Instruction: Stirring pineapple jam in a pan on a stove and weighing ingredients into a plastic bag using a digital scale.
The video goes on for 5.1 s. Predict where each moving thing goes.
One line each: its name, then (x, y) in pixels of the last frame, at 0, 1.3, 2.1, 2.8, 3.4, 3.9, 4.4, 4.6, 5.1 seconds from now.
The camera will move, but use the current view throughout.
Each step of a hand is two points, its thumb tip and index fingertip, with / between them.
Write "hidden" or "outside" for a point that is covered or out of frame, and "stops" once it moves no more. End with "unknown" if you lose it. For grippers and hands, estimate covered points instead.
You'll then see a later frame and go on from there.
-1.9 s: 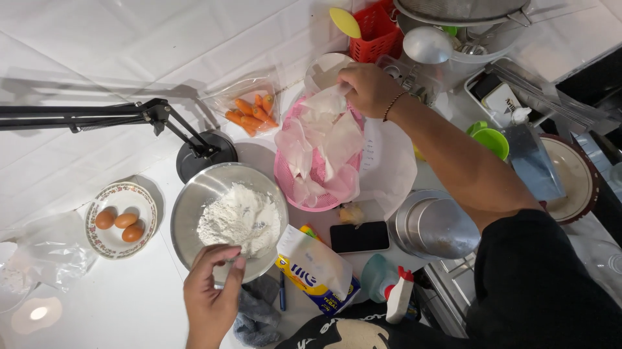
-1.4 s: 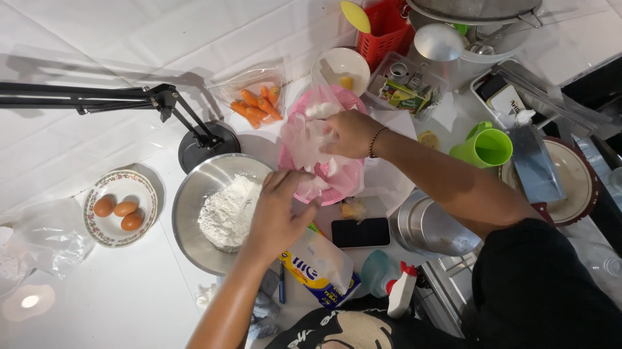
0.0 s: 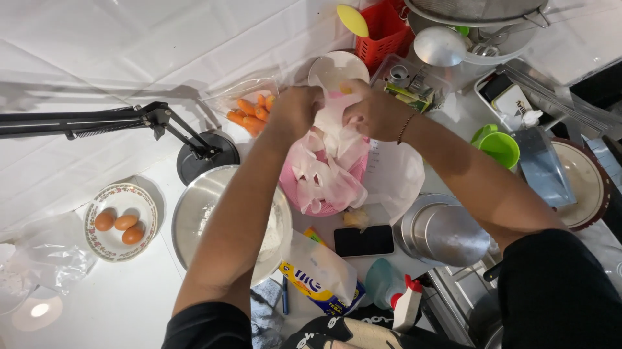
small clear plastic bag of powder: (328, 105) (282, 114) (229, 211) outside outside outside outside outside outside
larger clear plastic bag of powder: (340, 126) (311, 136) (328, 136) (291, 181) (313, 143) (217, 302) outside outside (58, 344)
crumpled translucent white carrier bag: (326, 170) (323, 175) (323, 171) (300, 235) (300, 235) hidden hidden hidden hidden
left hand: (315, 106)/(321, 101) (252, 102)/(262, 110) (195, 202)/(208, 201) outside outside outside outside outside outside
right hand: (354, 128)/(346, 124) (327, 132)/(315, 131) (345, 116)/(364, 124) (296, 149)/(306, 155) (294, 85)/(301, 90) (214, 309)/(230, 288) outside outside (26, 328)/(57, 333)

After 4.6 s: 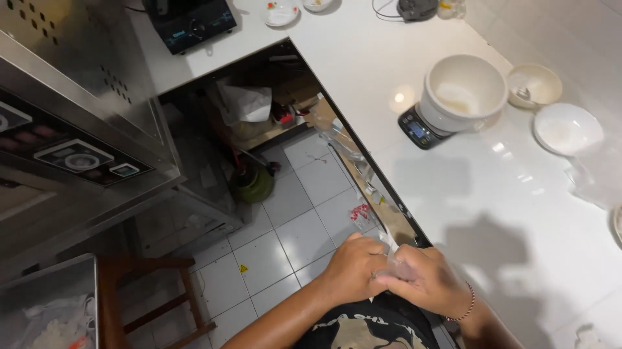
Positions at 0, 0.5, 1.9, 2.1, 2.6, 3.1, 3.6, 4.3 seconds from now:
small clear plastic bag of powder: (391, 260) (369, 148) (338, 39) (329, 39) stops
larger clear plastic bag of powder: (397, 254) (514, 178) (498, 125) (487, 120) (477, 102) (466, 105) (461, 98) (462, 97)
left hand: (383, 268)/(380, 276) (359, 146)/(347, 154) (354, 42)/(366, 33) (343, 42)/(353, 31) (340, 43)/(344, 34) stops
right hand: (380, 279)/(409, 274) (552, 157)/(541, 179) (514, 106)/(510, 111) (513, 102)/(509, 111) (497, 81)/(497, 94) (487, 73)/(495, 84) (478, 69)/(494, 78) (456, 73)/(486, 81)

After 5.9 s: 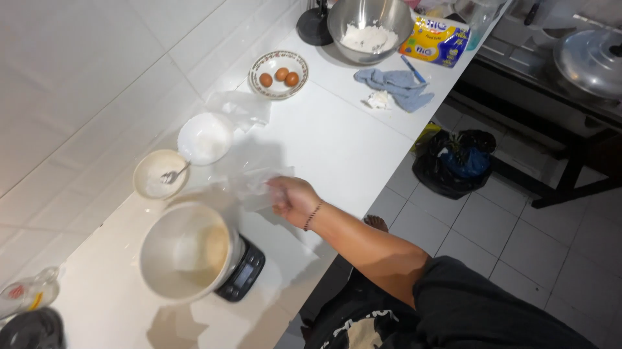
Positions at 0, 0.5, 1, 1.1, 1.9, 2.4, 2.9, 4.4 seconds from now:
small clear plastic bag of powder: hidden hidden (305, 201) (317, 181) (268, 199) (208, 236) (211, 229) (217, 216)
larger clear plastic bag of powder: (257, 186) (283, 157) (283, 157) (283, 157) hidden hidden hidden hidden
right hand: (270, 182)/(275, 186) outside/(458, 6) outside (387, 10)/(373, 30) (265, 188)/(259, 197) (200, 209)/(212, 205) (198, 206)/(208, 206) (223, 211)/(218, 215)

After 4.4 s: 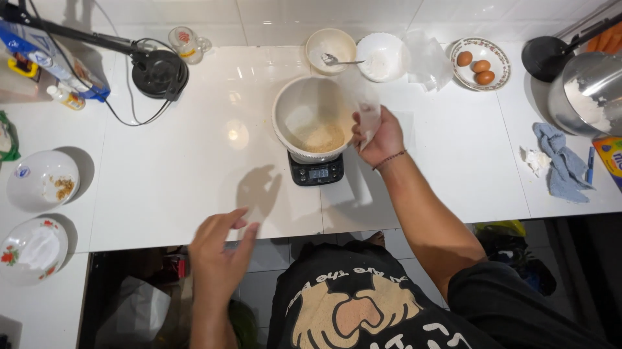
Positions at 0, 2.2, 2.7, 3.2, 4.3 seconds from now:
left hand: (254, 225)/(247, 212) (377, 341)/(366, 329) outside outside outside

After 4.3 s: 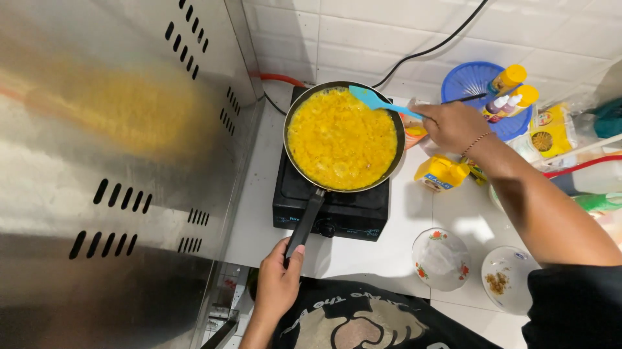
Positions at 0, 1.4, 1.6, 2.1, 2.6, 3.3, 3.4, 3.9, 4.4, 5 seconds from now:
blue silicone spatula: (385, 105) (364, 153) (343, 171) (399, 113) (373, 160) (368, 147) (372, 140) (372, 147) (384, 103) (403, 166)
left hand: (301, 248)/(305, 248) (302, 250)/(303, 246) (302, 251)/(303, 248) (302, 250)/(303, 248) (302, 251)/(303, 249) (303, 251)/(302, 249) (303, 251)/(302, 249) (303, 250)/(302, 248) (303, 251)/(299, 237) (301, 250)/(296, 237)
right hand: (425, 118)/(411, 108) (403, 166)/(390, 156) (410, 186)/(387, 176) (445, 147)/(432, 130) (409, 179)/(396, 166) (423, 173)/(407, 156) (417, 168)/(405, 153) (416, 166)/(407, 151) (434, 118)/(411, 105) (427, 157)/(416, 151)

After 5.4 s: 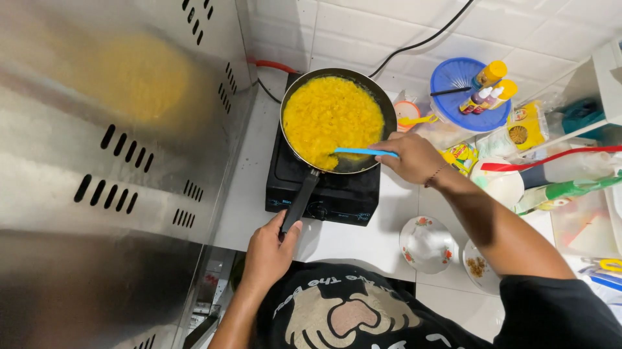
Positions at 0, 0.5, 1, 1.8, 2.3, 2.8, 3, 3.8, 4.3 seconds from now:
blue silicone spatula: (363, 151) (374, 120) (358, 137) (372, 104) (370, 85) (362, 97) (369, 99) (342, 129) (359, 127)
right hand: (380, 156)/(372, 148) (398, 143)/(391, 134) (377, 147)/(373, 141) (394, 115)/(387, 108) (408, 101)/(400, 92) (396, 111)/(388, 103) (402, 115)/(393, 107) (378, 145)/(371, 135) (395, 159)/(388, 139)

